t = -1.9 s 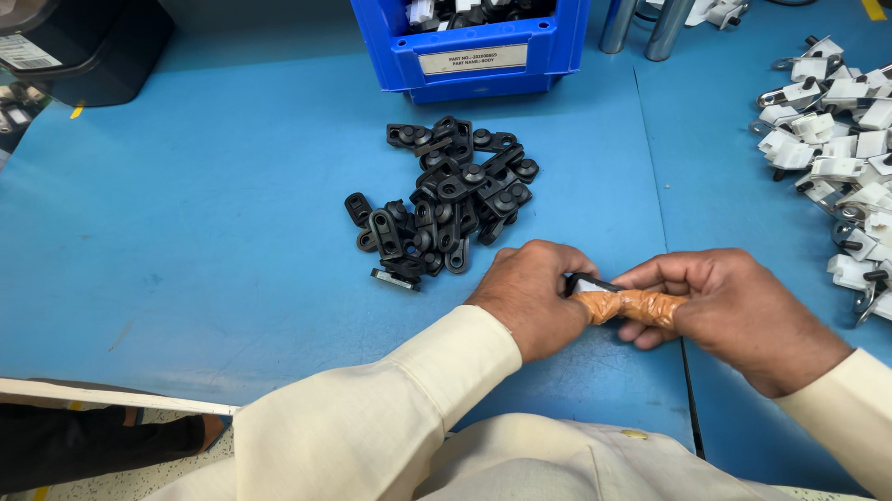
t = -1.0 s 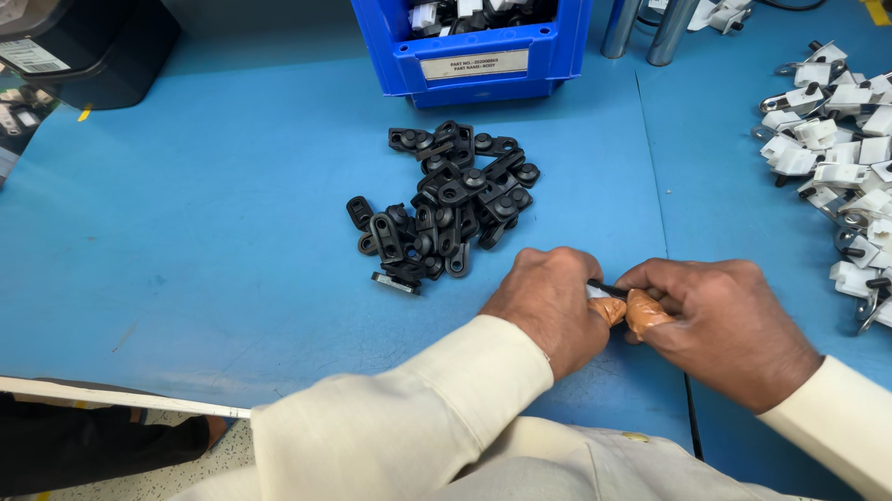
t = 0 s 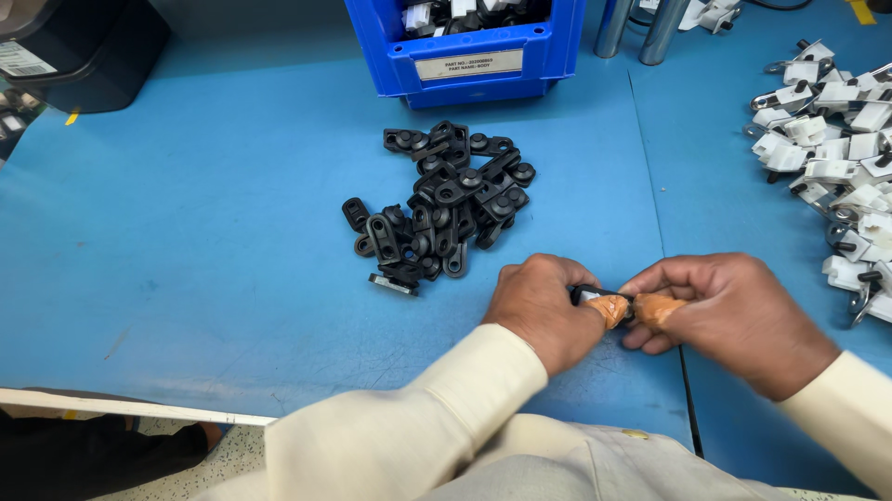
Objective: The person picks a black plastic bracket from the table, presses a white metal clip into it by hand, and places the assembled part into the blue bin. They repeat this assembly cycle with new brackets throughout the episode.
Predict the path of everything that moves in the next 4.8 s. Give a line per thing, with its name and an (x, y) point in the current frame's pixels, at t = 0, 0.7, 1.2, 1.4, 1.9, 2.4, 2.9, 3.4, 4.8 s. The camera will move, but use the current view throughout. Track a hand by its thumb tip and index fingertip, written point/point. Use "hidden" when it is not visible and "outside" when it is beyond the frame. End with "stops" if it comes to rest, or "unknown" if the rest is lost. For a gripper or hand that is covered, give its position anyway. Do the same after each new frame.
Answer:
black bracket with white clip fitted: (601, 298) (605, 301) (604, 299) (596, 289) (608, 294) (618, 292) (629, 281) (625, 290) (636, 305)
left hand: (607, 309)/(596, 293) (591, 312)/(599, 294) (609, 306)/(598, 294) (595, 299)/(591, 283) (609, 314)/(603, 302) (617, 310)/(613, 286) (653, 283)/(633, 252) (633, 297)/(630, 262) (632, 278)/(629, 274)
right hand: (638, 304)/(624, 297) (651, 305)/(639, 301) (646, 301)/(634, 299) (662, 315)/(634, 286) (649, 295)/(635, 295) (660, 297)/(645, 290) (668, 292)/(656, 299) (671, 316)/(653, 303) (654, 285)/(645, 302)

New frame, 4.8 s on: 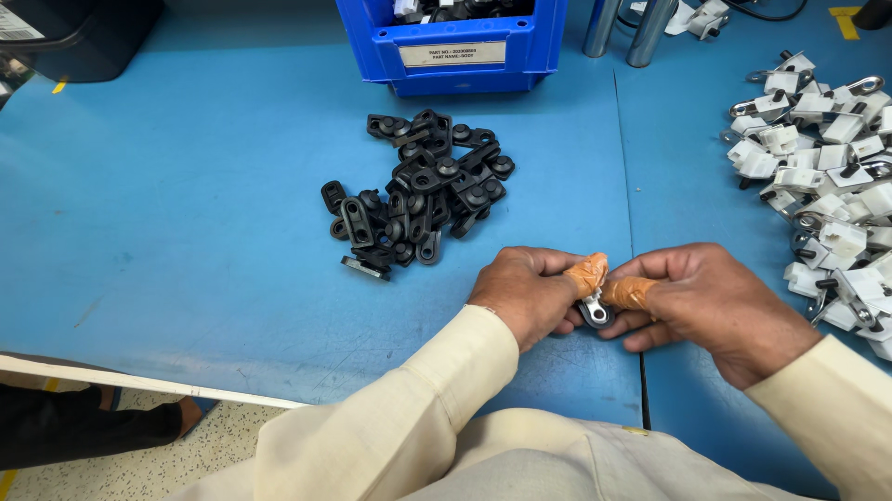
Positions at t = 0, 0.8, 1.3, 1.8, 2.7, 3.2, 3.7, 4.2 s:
black bracket with white clip fitted: (594, 302) (611, 277) (601, 252) (581, 238) (559, 235) (555, 238) (556, 236) (566, 231)
left hand: (590, 274)/(590, 271) (581, 267)/(591, 264) (581, 284)/(584, 242) (575, 260)/(563, 243) (516, 260)/(530, 238) (548, 255)/(548, 236) (549, 266)/(544, 240) (572, 263)/(549, 230)
right hand: (612, 283)/(604, 300) (645, 275)/(629, 266) (637, 237)/(618, 223) (617, 231)/(610, 215) (598, 220)/(582, 216) (597, 207)/(578, 205) (594, 225)/(581, 226) (603, 222)/(587, 220)

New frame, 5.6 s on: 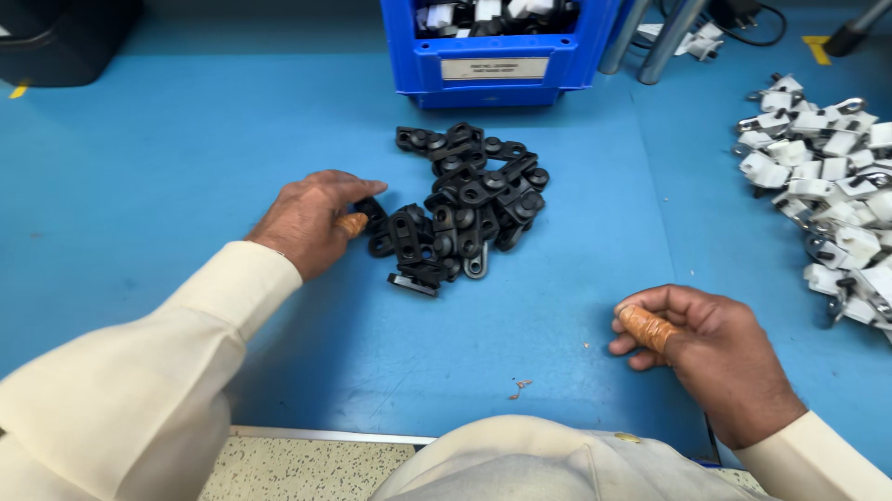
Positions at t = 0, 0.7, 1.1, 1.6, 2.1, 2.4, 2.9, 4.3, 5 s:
black plastic bracket: (369, 213) (381, 257) (479, 300) (513, 306) (495, 308) (511, 308) (550, 310) (591, 297) (622, 296)
white metal clip: hidden (772, 159) (670, 184) (671, 193) (671, 193) (671, 193) (671, 193) (663, 210) (637, 268)
left hand: (365, 225)/(384, 190) (384, 258)/(370, 240) (467, 299)/(462, 287) (500, 307)/(495, 290) (478, 313)/(478, 291) (493, 313)/(493, 290) (544, 303)/(536, 294) (580, 289)/(554, 280) (595, 283)/(583, 295)
right hand: (629, 317)/(621, 316) (725, 173)/(750, 154) (646, 201)/(668, 167) (821, 22)/(770, 19) (841, 9)/(792, 15) (829, 40)/(789, 41) (789, 140)/(773, 150) (650, 229)/(665, 197) (641, 288)/(632, 261)

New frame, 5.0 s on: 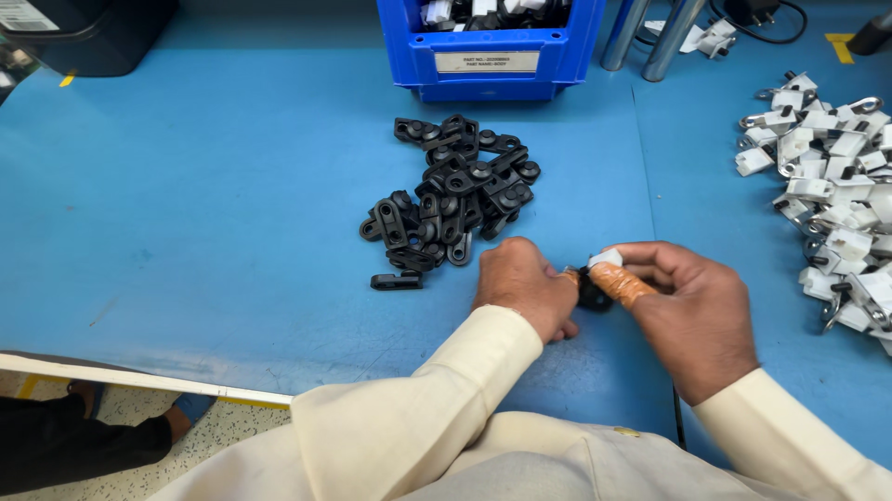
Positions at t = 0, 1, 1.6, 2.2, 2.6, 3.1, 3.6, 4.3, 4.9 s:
white metal clip: (605, 262) (588, 280) (588, 272) (591, 265) (593, 263) (598, 260) hidden hidden (582, 262)
left hand: (564, 275)/(554, 287) (559, 269)/(557, 277) (570, 304)/(562, 296) (576, 293)/(569, 299) (581, 288)/(573, 293) (573, 272)/(577, 283) (597, 294)/(586, 296) (592, 281)/(587, 294) (580, 295)/(586, 290)
right hand: (611, 283)/(606, 256) (594, 295)/(588, 265) (605, 282)/(584, 250) (601, 274)/(587, 251) (600, 272)/(581, 250) (591, 271)/(588, 252) (595, 261)/(593, 272) (584, 260)/(594, 258) (606, 260)/(605, 278)

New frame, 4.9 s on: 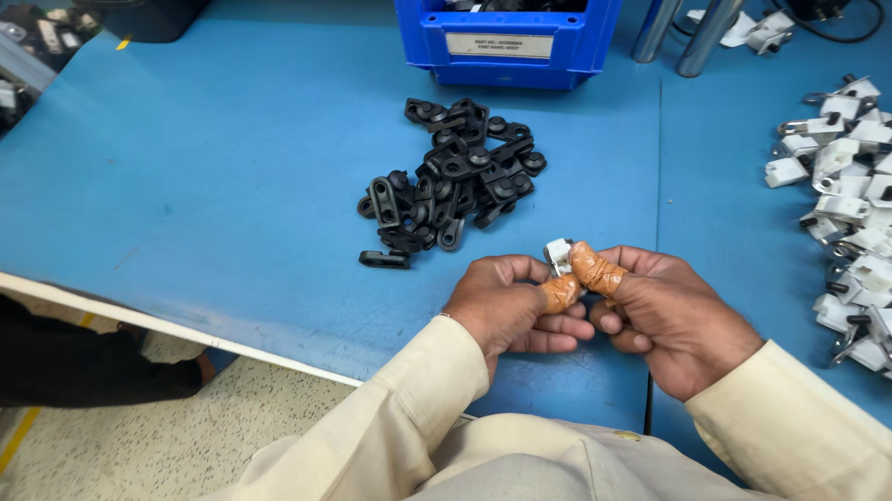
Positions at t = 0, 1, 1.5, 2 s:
black plastic bracket: (567, 273) (545, 298) (547, 287) (548, 280)
white metal clip: (562, 259) (547, 293) (547, 274) (559, 275)
left hand: (556, 293)/(564, 289) (544, 324)/(547, 320) (526, 267)/(534, 272) (535, 295)/(550, 281)
right hand: (587, 260)/(587, 279) (574, 309)/(560, 312) (606, 272)/(584, 287) (598, 290)/(587, 283)

